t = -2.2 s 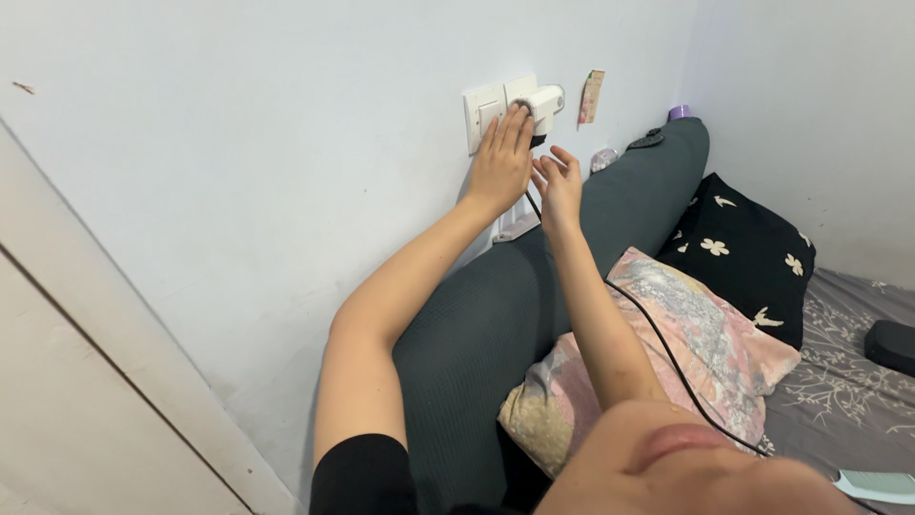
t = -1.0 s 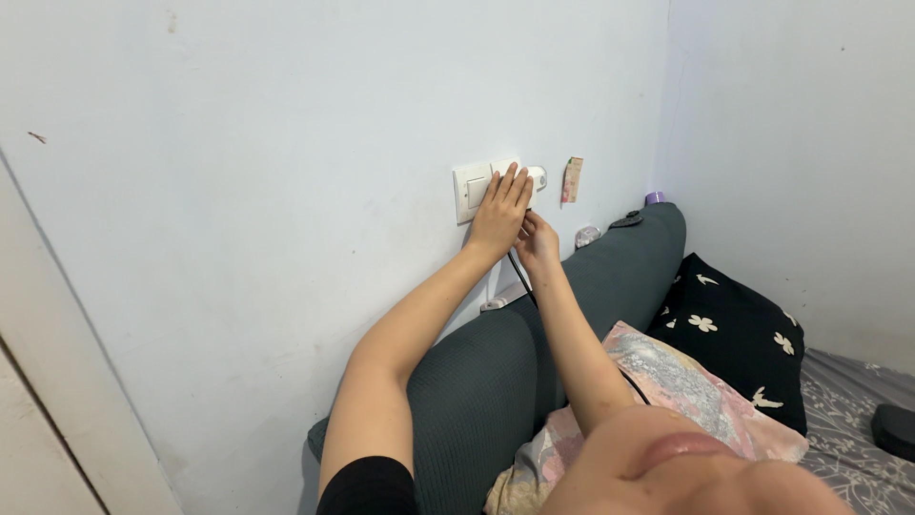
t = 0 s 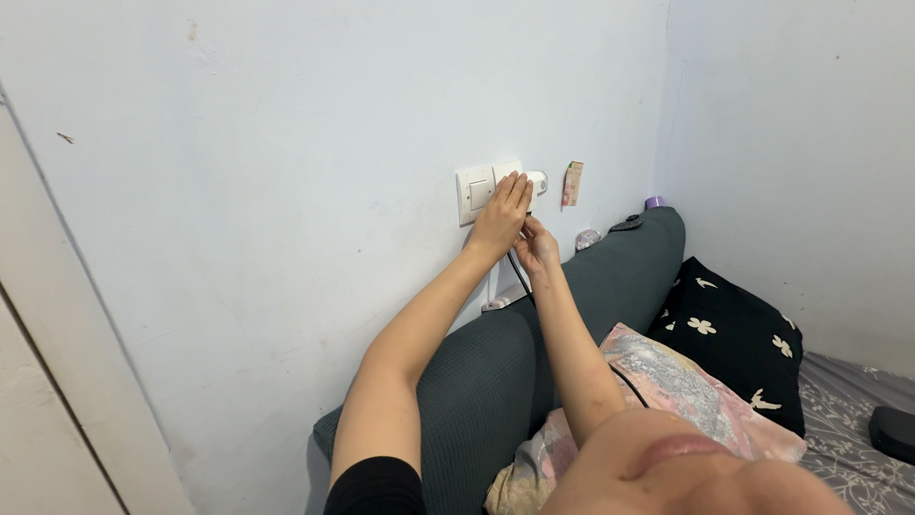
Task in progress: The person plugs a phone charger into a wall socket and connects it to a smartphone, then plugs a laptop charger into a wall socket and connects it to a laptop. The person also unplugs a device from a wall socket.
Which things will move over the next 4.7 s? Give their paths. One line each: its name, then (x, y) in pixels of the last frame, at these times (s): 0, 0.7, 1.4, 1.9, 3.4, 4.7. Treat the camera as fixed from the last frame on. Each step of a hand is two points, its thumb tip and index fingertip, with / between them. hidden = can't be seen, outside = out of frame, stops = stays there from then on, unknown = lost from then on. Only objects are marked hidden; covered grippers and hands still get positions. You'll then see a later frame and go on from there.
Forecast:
black laptop charger with cable: (526, 217) (528, 217) (528, 217) (533, 252) (552, 311) (569, 367)
left hand: (518, 210)/(529, 178) (515, 210)/(528, 178) (519, 207)/(527, 177) (521, 203)/(527, 178) (558, 256)/(560, 232) (575, 383)/(560, 354)
right hand: (528, 216)/(521, 210) (528, 218)/(518, 213) (528, 221)/(517, 215) (542, 257)/(532, 256) (569, 287)/(563, 285) (588, 370)/(596, 361)

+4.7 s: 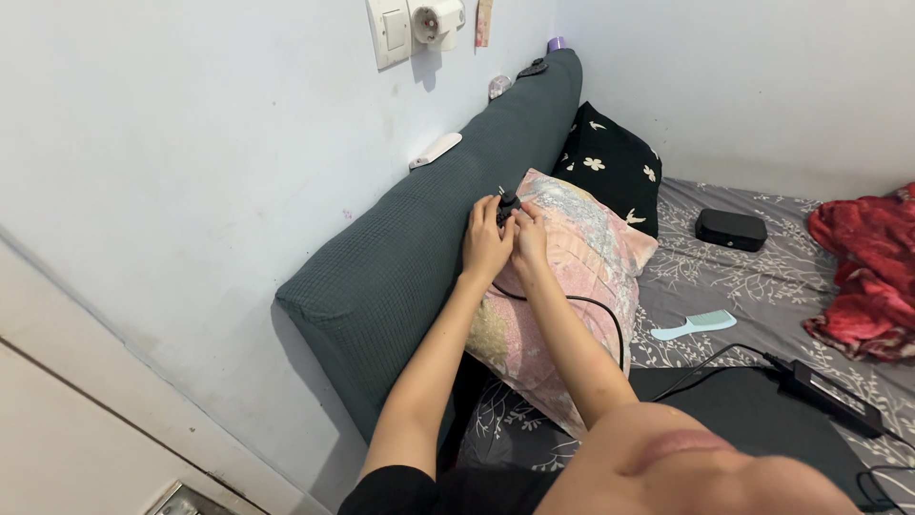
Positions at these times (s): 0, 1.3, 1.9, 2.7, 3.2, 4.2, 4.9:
black laptop charger with cable: (509, 205) (590, 323) (828, 392) stops
left hand: (511, 219)/(496, 197) (516, 250)/(504, 230) (531, 267)/(519, 243) (554, 303)/(545, 275) (571, 339)/(564, 310) (707, 485)/(700, 446) outside
right hand: (517, 210)/(522, 202) (528, 245)/(535, 232) (550, 267)/(555, 251) (578, 307)/(585, 288) (607, 344)/(614, 323) (783, 511)/(788, 480) outside

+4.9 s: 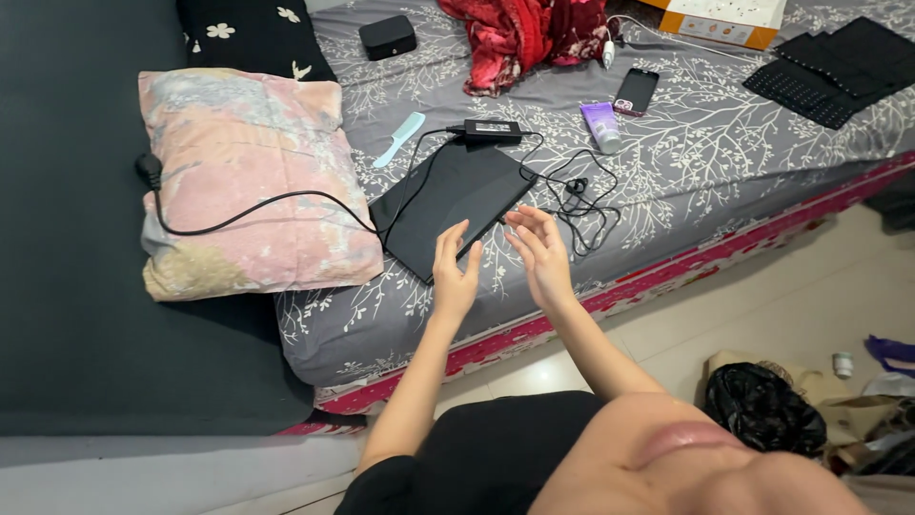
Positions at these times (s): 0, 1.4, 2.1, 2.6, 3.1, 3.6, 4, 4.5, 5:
left hand: (477, 243)/(466, 222) (500, 215)/(492, 195) (502, 186)/(494, 170) (530, 171)/(517, 159) (509, 200)/(493, 190) (492, 223)/(474, 209) (489, 231)/(472, 209) (485, 232)/(472, 206) (481, 223)/(473, 197)
right hand: (524, 229)/(522, 209) (543, 203)/(541, 187) (549, 167)/(545, 157) (564, 150)/(557, 141) (540, 169)/(533, 161) (523, 200)/(517, 191) (513, 203)/(508, 195) (511, 197)/(506, 186) (509, 193)/(506, 181)

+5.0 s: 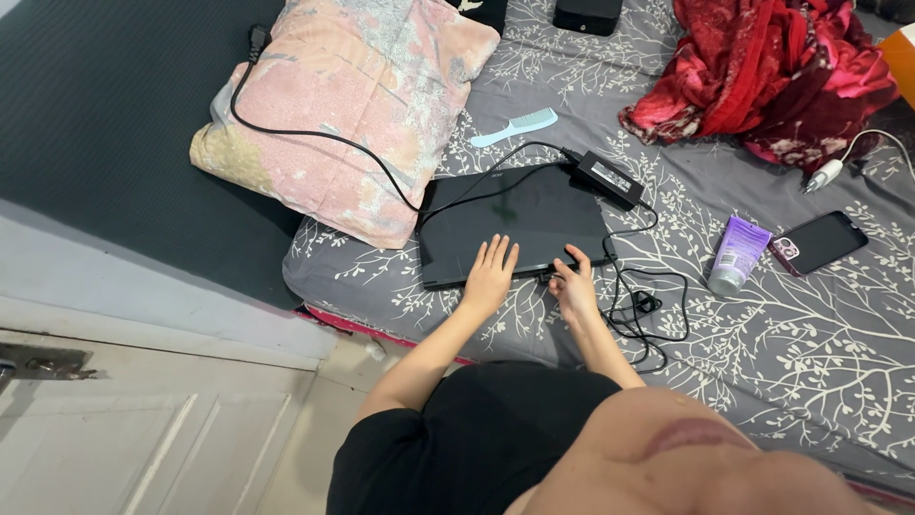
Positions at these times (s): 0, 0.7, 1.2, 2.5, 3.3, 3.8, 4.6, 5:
left hand: (505, 273)/(514, 244) (503, 261)/(511, 235) (499, 262)/(512, 235) (504, 244)/(501, 218) (506, 226)/(496, 201) stops
right hand: (557, 262)/(567, 247) (558, 256)/(568, 237) (566, 267)/(577, 240) (548, 245)/(558, 228) (544, 225)/(554, 210) (544, 219)/(552, 209) stops

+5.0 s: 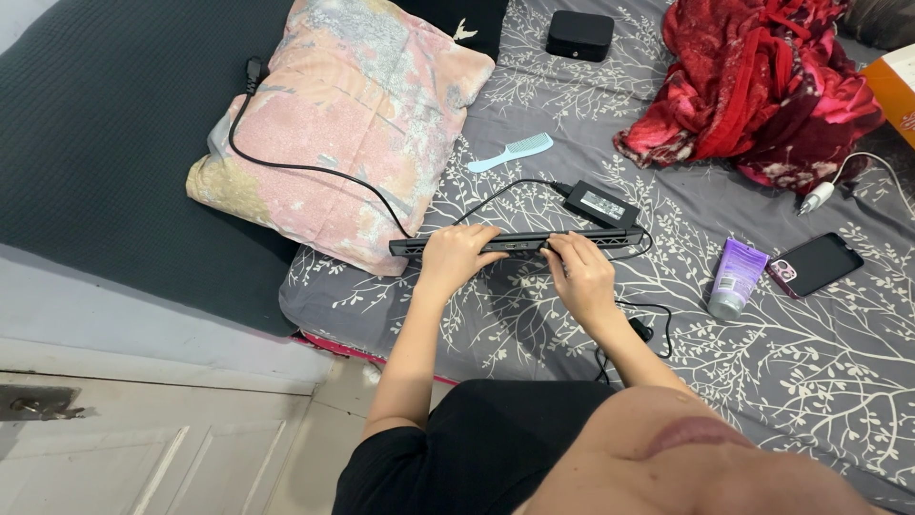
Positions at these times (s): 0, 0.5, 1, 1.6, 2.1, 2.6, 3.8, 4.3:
black laptop: (515, 242) (515, 240) (515, 240) (517, 247) (519, 253) (520, 259) (508, 275) (504, 267)
left hand: (506, 256)/(496, 233) (506, 254)/(494, 231) (506, 254)/(495, 229) (507, 260)/(497, 235) (506, 268)/(499, 242) (505, 274)/(498, 247) (483, 318)/(493, 289) (483, 312)/(494, 286)
right hand: (546, 249)/(553, 241) (547, 254)/(555, 248) (615, 253)/(619, 245) (687, 266)/(684, 263) (633, 288)/(638, 280) (655, 255)/(630, 265) (625, 295)/(610, 281) (616, 290)/(606, 273)

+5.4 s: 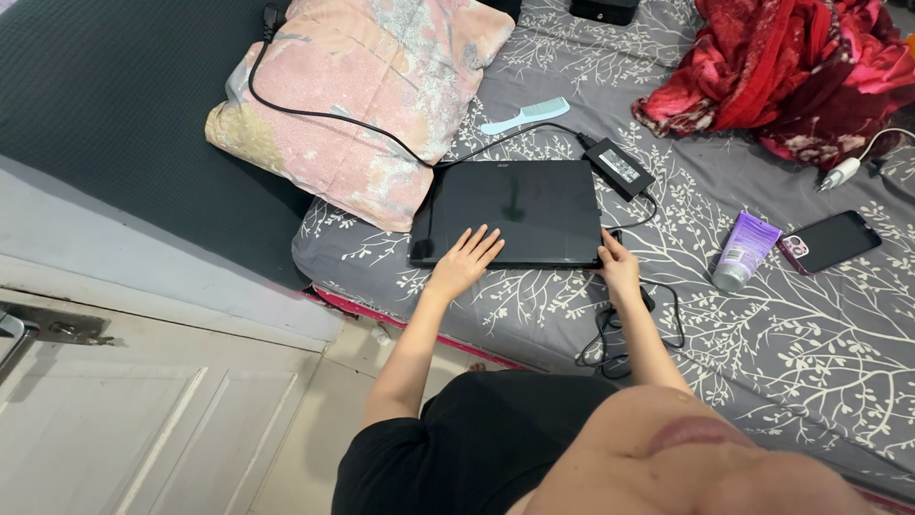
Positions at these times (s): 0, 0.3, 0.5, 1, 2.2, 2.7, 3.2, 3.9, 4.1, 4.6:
left hand: (484, 271)/(502, 240) (485, 275)/(502, 242) (487, 276)/(502, 244) (487, 278)/(491, 249) (463, 303)/(448, 273) (441, 316)/(425, 289) (384, 336)/(364, 307) (235, 402)/(207, 379) (211, 416)/(180, 397) (172, 436)/(136, 423)
right hand: (600, 247)/(599, 230) (593, 249)/(602, 231) (593, 251)/(602, 233) (587, 253)/(601, 238) (574, 268)/(582, 240) (551, 277)/(556, 248) (492, 293)/(493, 263) (342, 324)/(337, 294) (310, 334)/(303, 304) (241, 347)/(229, 323)

